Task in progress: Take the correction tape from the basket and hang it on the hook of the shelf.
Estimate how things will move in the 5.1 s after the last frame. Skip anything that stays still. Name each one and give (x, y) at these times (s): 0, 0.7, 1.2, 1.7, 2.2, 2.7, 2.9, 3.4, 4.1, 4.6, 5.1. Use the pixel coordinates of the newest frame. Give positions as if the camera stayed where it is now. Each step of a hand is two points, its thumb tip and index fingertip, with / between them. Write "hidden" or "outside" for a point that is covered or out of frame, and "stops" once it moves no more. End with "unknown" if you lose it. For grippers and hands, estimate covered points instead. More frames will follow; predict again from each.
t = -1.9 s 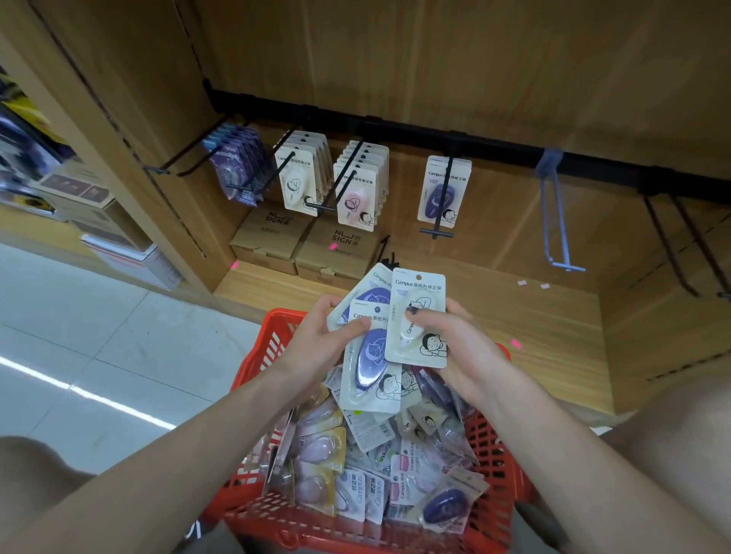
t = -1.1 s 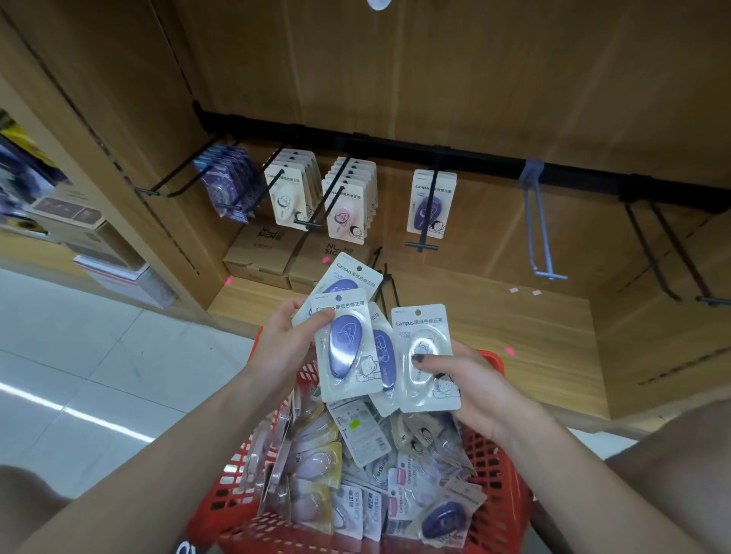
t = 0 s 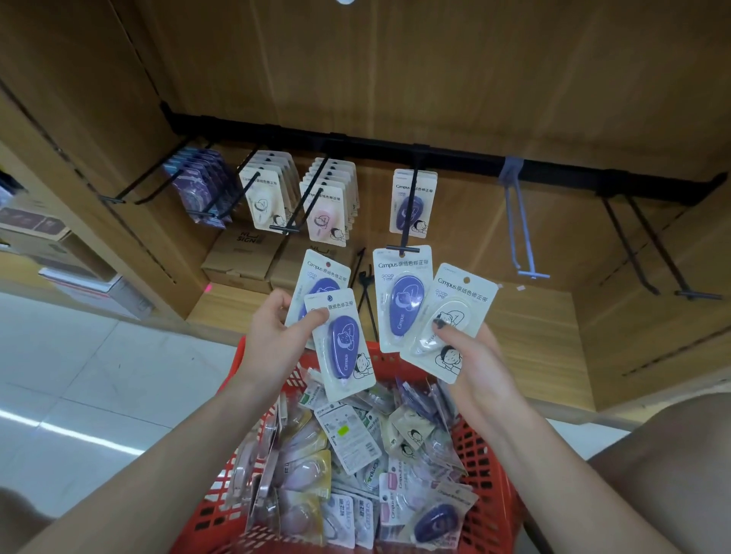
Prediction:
white correction tape pack: (450, 322) (440, 253) (437, 254) (418, 313) (428, 310) (385, 342) (396, 338) (421, 313) (415, 252) (385, 297) (336, 302)
purple correction tape on white card: (402, 299) (405, 231) (405, 212) (405, 212) (405, 212) (405, 212) (405, 212) (405, 212) hidden hidden hidden
purple correction tape on white card: (342, 344) (359, 341) (354, 327) (344, 329) (342, 317) (348, 319) (356, 314) (394, 280) (393, 228) (404, 218) (404, 218)
purple correction tape on white card: (318, 287) (343, 282) (331, 271) (316, 273) (309, 273) (330, 278) (328, 292) (332, 292) (327, 292) (320, 295) (335, 305)
left hand: (324, 306)/(301, 319) (342, 307)/(322, 309) (334, 293)/(315, 298) (325, 291)/(308, 290) (321, 281)/(305, 289) (335, 285)/(322, 297) (335, 286)/(323, 297) (331, 285)/(319, 293) (328, 288)/(316, 293) (317, 293)/(305, 286) (333, 288)/(337, 281)
right hand: (431, 329)/(434, 305) (419, 254)/(428, 244) (419, 252)/(427, 243) (406, 322)/(405, 300) (416, 317)/(414, 292) (381, 348)/(374, 327) (392, 341)/(387, 320) (416, 319)/(413, 298) (407, 255)/(409, 240) (385, 299)/(375, 288) (348, 294)/(337, 291)

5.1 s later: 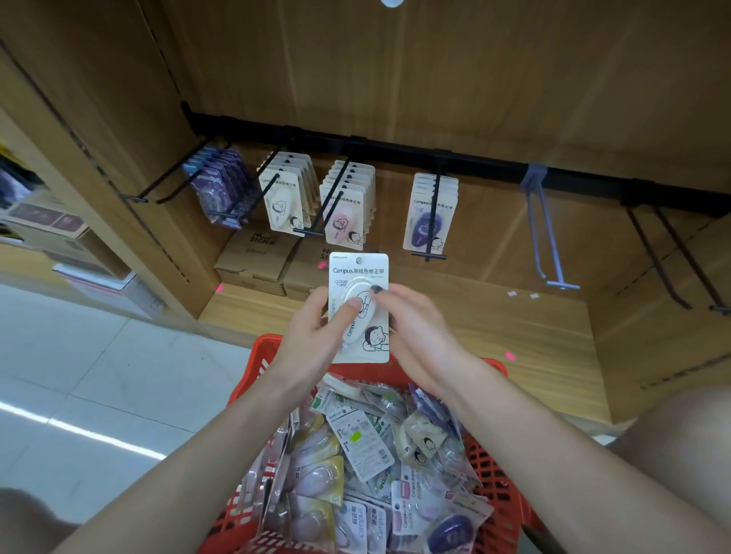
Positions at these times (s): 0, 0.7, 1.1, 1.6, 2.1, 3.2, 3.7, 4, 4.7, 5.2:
white correction tape pack: (359, 307) (339, 310) (297, 286) (245, 268) (243, 255) (256, 249) (257, 238) (269, 218) (281, 209) (281, 209)
purple correction tape on white card: (356, 311) (379, 326) (379, 308) (411, 292) (413, 286) (424, 289) (423, 259) (427, 236) stops
left hand: (356, 294)/(360, 286) (332, 297)/(340, 290) (292, 282)/(297, 279) (242, 265)/(240, 259) (240, 249)/(238, 247) (249, 246)/(246, 238) (251, 238)/(246, 224) (263, 219)/(254, 211) (278, 262)/(255, 252) (350, 442)/(346, 394)
right hand: (371, 300)/(358, 296) (365, 301)/(354, 297) (390, 308)/(383, 305) (420, 295)/(421, 284) (420, 289)/(421, 278) (434, 289)/(433, 275) (429, 261)/(432, 246) (432, 231)/(438, 216) (433, 294)/(447, 284) (418, 451)/(419, 431)

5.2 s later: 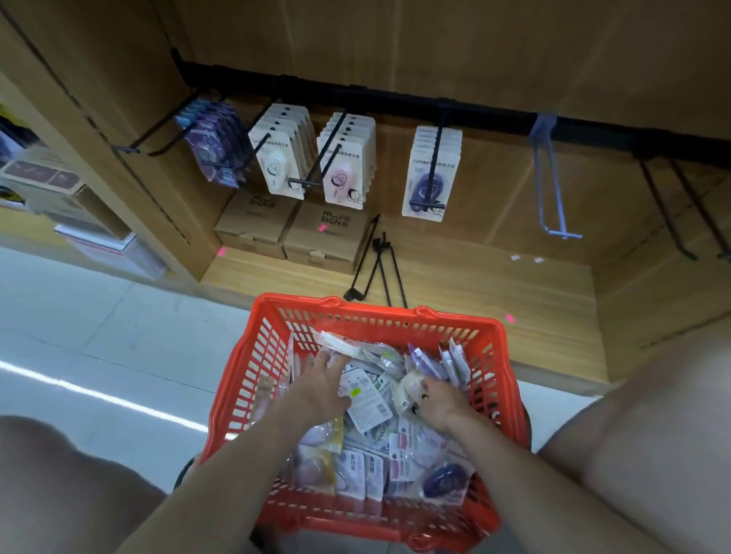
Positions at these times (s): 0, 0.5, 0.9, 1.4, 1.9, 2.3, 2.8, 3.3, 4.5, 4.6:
white correction tape pack: (401, 397) (401, 397) (389, 403) (375, 409) (347, 421) (338, 425) (337, 411) (300, 375) hidden hidden
white correction tape pack: (415, 387) (413, 391) (413, 390) (392, 398) (367, 403) (361, 400) (354, 385) (316, 360) (147, 253) (121, 252)
correction tape on blue-violet card: (426, 362) (426, 362) (426, 362) (426, 362) (426, 362) (413, 371) (403, 372) (360, 338) (217, 239) (186, 226)
left hand: (349, 396)/(346, 353) (411, 408)/(387, 394) (416, 395)/(405, 385) (381, 383)/(361, 388) (351, 390)/(348, 388) (340, 391)/(335, 385) (335, 376)/(335, 372) (310, 333)/(328, 345) (156, 236)/(160, 238) (125, 231)/(129, 237)
right hand: (416, 405)/(417, 388) (424, 417)/(416, 377) (433, 416)/(414, 379) (408, 407)/(403, 384) (422, 407)/(422, 358) (426, 404)/(424, 364) (416, 405)/(410, 366) (375, 378)/(348, 324) (237, 247)/(242, 229) (206, 232)/(211, 215)

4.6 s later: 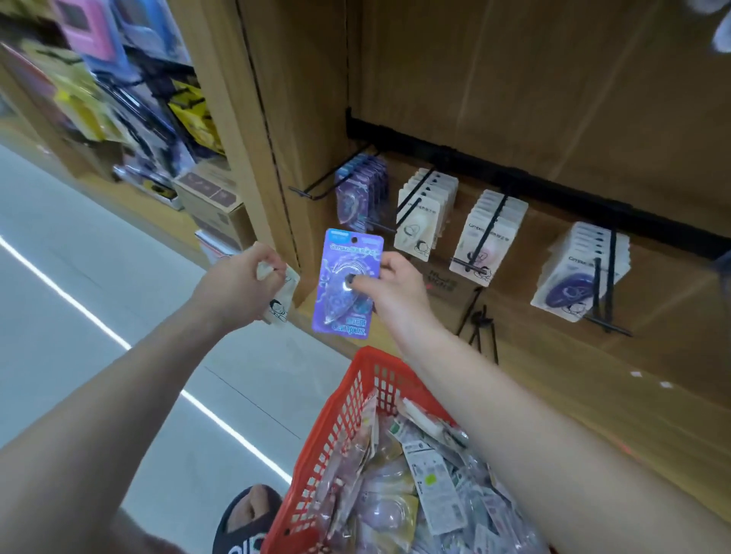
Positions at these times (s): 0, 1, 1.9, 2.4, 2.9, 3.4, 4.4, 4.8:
white correction tape pack: hidden hidden (429, 327) (410, 315) (378, 272) (381, 272) (390, 217) hidden
white correction tape pack: (281, 292) (284, 266) (457, 361) (472, 373) (442, 333) (438, 316) (407, 245) (410, 234)
correction tape on blue-violet card: (347, 283) (346, 209) stops
left hand: (282, 268)/(282, 274) (297, 245)/(299, 249) (455, 359)/(436, 319) (412, 315)/(399, 299) (373, 281)/(368, 268) (377, 281)/(374, 268) (389, 248)/(395, 247) (392, 235)/(393, 239)
right hand: (351, 286)/(360, 271) (340, 202)/(359, 222) (461, 348)/(451, 331) (478, 365)/(467, 341) (447, 326)/(439, 309) (444, 310)/(440, 295) (410, 238)/(417, 241) (408, 231)/(424, 237)

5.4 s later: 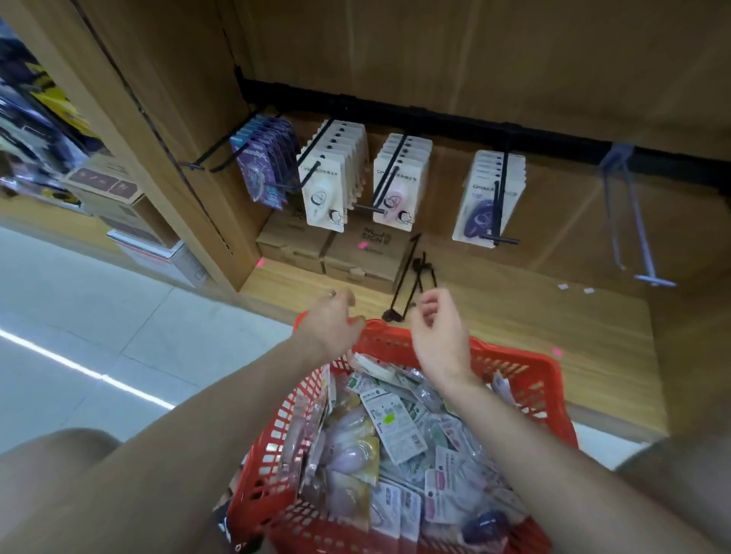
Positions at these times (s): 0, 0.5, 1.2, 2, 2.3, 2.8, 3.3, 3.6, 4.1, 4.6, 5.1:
white correction tape pack: (375, 369) (375, 369) (387, 383) (395, 405) (393, 411) (390, 448) (406, 414) (411, 406) (408, 371) (406, 339) (342, 277)
purple correction tape on white card: (487, 527) (487, 527) (487, 527) (487, 527) (487, 527) (478, 518) (471, 438) (476, 405) (455, 334) (480, 327) (473, 308)
left hand: (361, 315)/(352, 304) (393, 416)/(366, 389) (378, 390)/(371, 396) (376, 410)/(381, 396) (372, 395)/(372, 383) (382, 420)/(390, 407) (406, 371)/(424, 375) (442, 362)/(431, 357) (423, 335)/(409, 315) (409, 318)/(411, 298) (346, 254)/(337, 247)
right hand: (414, 308)/(416, 303) (434, 429)/(435, 395) (421, 429)/(425, 384) (447, 436)/(449, 427) (468, 480)/(461, 480) (470, 514)/(471, 498) (470, 434)/(456, 422) (465, 395)/(452, 379) (467, 349)/(473, 319) (487, 307)/(497, 300) (482, 295)/(472, 286)

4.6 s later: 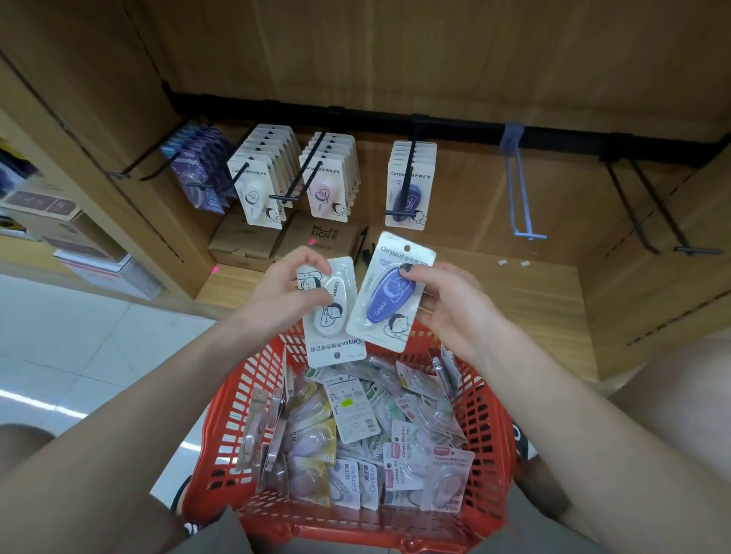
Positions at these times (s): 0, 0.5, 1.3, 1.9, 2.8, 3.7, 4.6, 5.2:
white correction tape pack: (330, 313) (271, 265) (264, 294) (294, 316) (231, 230) (250, 208) (255, 199) (254, 200)
purple correction tape on white card: (391, 292) (389, 279) (379, 285) (348, 316) (397, 257) (403, 257) (409, 207) (409, 207)
left hand: (332, 294)/(330, 274) (271, 243)/(265, 238) (267, 274)/(243, 260) (305, 320)/(308, 278) (231, 232)/(217, 217) (247, 215)/(238, 199) (249, 197)/(219, 188) (355, 427)/(342, 384)
right hand: (400, 277)/(412, 271) (398, 267)/(392, 261) (382, 268)/(379, 258) (342, 300)/(335, 282) (401, 244)/(405, 230) (408, 249)/(409, 230) (415, 209)/(445, 193) (398, 399)/(397, 392)

